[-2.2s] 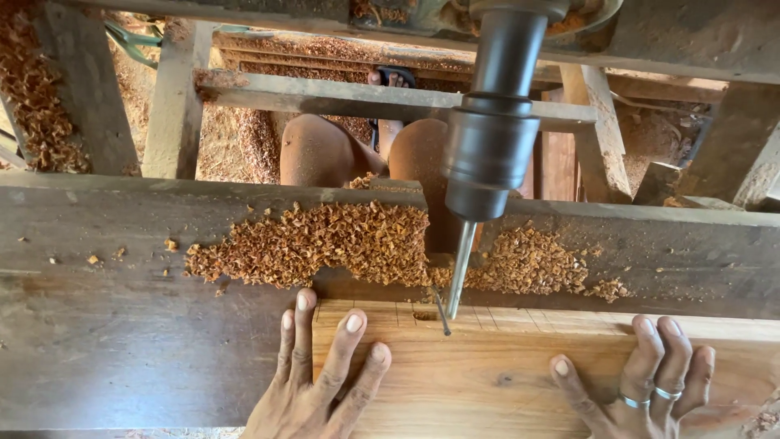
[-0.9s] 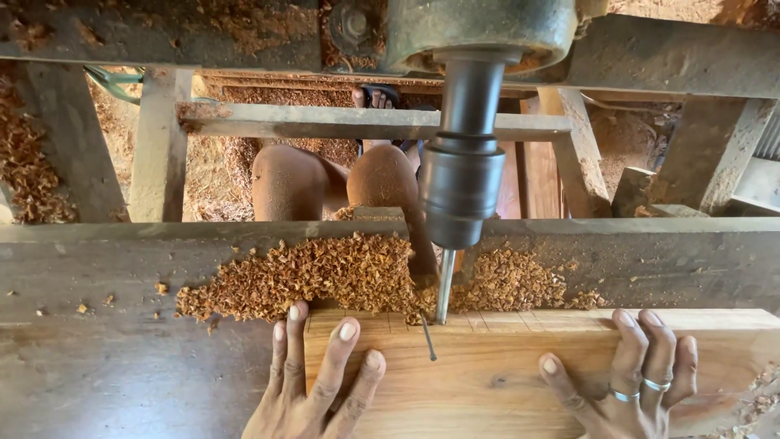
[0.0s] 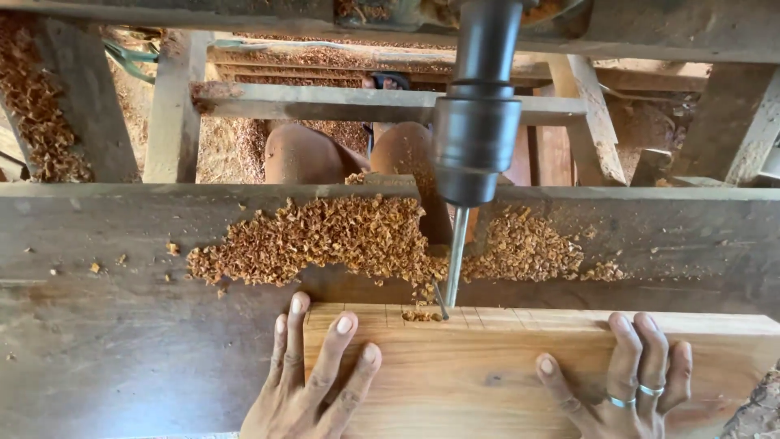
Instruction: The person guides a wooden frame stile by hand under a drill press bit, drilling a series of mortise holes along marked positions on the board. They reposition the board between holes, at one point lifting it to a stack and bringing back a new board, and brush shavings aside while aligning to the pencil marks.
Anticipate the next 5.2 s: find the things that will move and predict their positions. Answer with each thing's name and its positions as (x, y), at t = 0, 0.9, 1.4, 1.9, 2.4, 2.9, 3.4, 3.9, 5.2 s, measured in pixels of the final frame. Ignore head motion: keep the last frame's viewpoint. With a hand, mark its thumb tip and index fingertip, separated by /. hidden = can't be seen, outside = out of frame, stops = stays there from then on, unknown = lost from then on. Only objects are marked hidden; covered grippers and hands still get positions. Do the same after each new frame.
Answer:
wooden board with pencil marks: (539, 376) (537, 367) (535, 359) (533, 355) (531, 349) (538, 353) (521, 384) (519, 372) (515, 354)
left hand: (376, 416)/(374, 350) (371, 399)/(373, 341) (376, 402)/(372, 337) (373, 396)/(373, 334) (376, 399)/(373, 331) (375, 389)/(375, 328) (367, 414)/(364, 353) (361, 406)/(362, 345) (370, 405)/(361, 335)
right hand: (544, 390)/(541, 351) (538, 392)/(543, 341) (541, 365)/(539, 338) (538, 361)/(538, 335) (539, 353)/(541, 330) (544, 359)/(544, 326) (522, 409)/(518, 356) (529, 389)/(524, 346) (516, 374)/(524, 331)

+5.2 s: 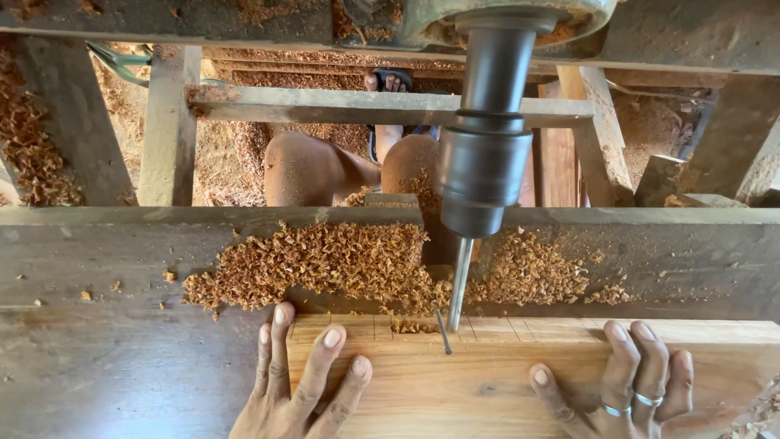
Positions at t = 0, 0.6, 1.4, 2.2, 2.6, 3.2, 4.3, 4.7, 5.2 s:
wooden board with pencil marks: (529, 384) (532, 387) (546, 389) outside (552, 435) (539, 407) (540, 399) stops
left hand: (373, 433)/(364, 361) (364, 421)/(363, 360) outside/(367, 361) (380, 349)/(332, 285) outside/(380, 420) outside/(375, 380) outside/(376, 372) outside/(373, 372) outside/(375, 367)
right hand: (528, 400)/(540, 360) (536, 379)/(554, 356) (522, 438)/(542, 367) outside/(558, 436) outside/(549, 404) (544, 405)/(545, 384) (545, 405)/(547, 377) (545, 396)/(543, 379) (543, 405)/(542, 375)

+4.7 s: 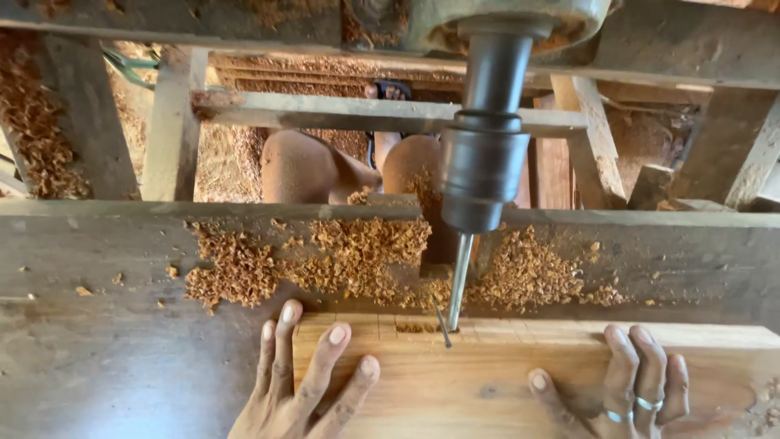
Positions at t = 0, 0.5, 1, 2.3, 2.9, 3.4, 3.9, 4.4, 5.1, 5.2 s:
right hand: (537, 383)/(534, 363) (535, 390)/(533, 358) (534, 388)/(539, 358) (536, 375)/(533, 354) (530, 400)/(536, 372) (529, 393)/(537, 370) (537, 394)/(538, 370) (536, 388)/(535, 366) stops

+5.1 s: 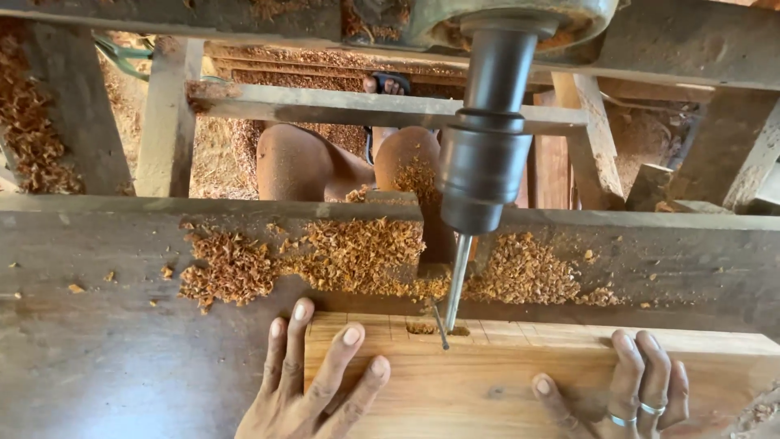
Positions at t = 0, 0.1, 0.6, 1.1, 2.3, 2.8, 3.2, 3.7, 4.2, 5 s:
left hand: (374, 420)/(381, 358) (378, 424)/(383, 358) (377, 414)/(388, 350) (382, 420)/(386, 351) (380, 422)/(375, 349) (388, 421)/(389, 350) (386, 429)/(385, 364) (384, 424)/(390, 364) (387, 422)/(391, 360) (389, 432)/(391, 363)
right hand: (537, 382)/(539, 367) (535, 381)/(540, 366) (545, 381)/(542, 358) (544, 361)/(622, 327) (536, 370)/(617, 325) (538, 374)/(576, 334) (540, 392)/(538, 365) (538, 391)/(543, 362) (538, 389)/(548, 354) (538, 376)/(619, 334)

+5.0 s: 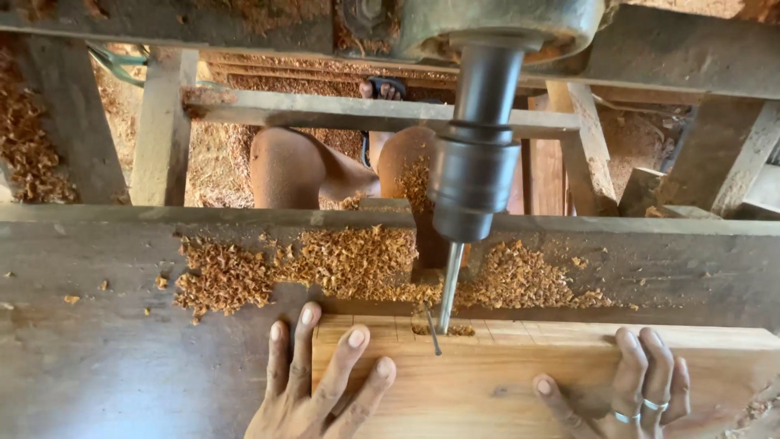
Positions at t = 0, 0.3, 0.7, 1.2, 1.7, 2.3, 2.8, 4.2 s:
wooden board with pencil marks: (545, 387) (551, 384) (544, 390) (537, 376) (578, 383) (559, 374) (609, 386) (592, 383)
left hand: (387, 427)/(390, 359) (386, 417)/(392, 354) (384, 430)/(385, 360) (383, 427)/(375, 347) (405, 408)/(417, 349) (398, 420)/(390, 341) (432, 405)/(442, 343) (430, 413)/(433, 343)
right hand: (537, 373)/(620, 331) (541, 372)/(624, 329) (534, 377)/(592, 337) (526, 393)/(533, 348) (564, 408)/(572, 349) (543, 375)/(533, 347) (716, 384)/outside (731, 362)/outside

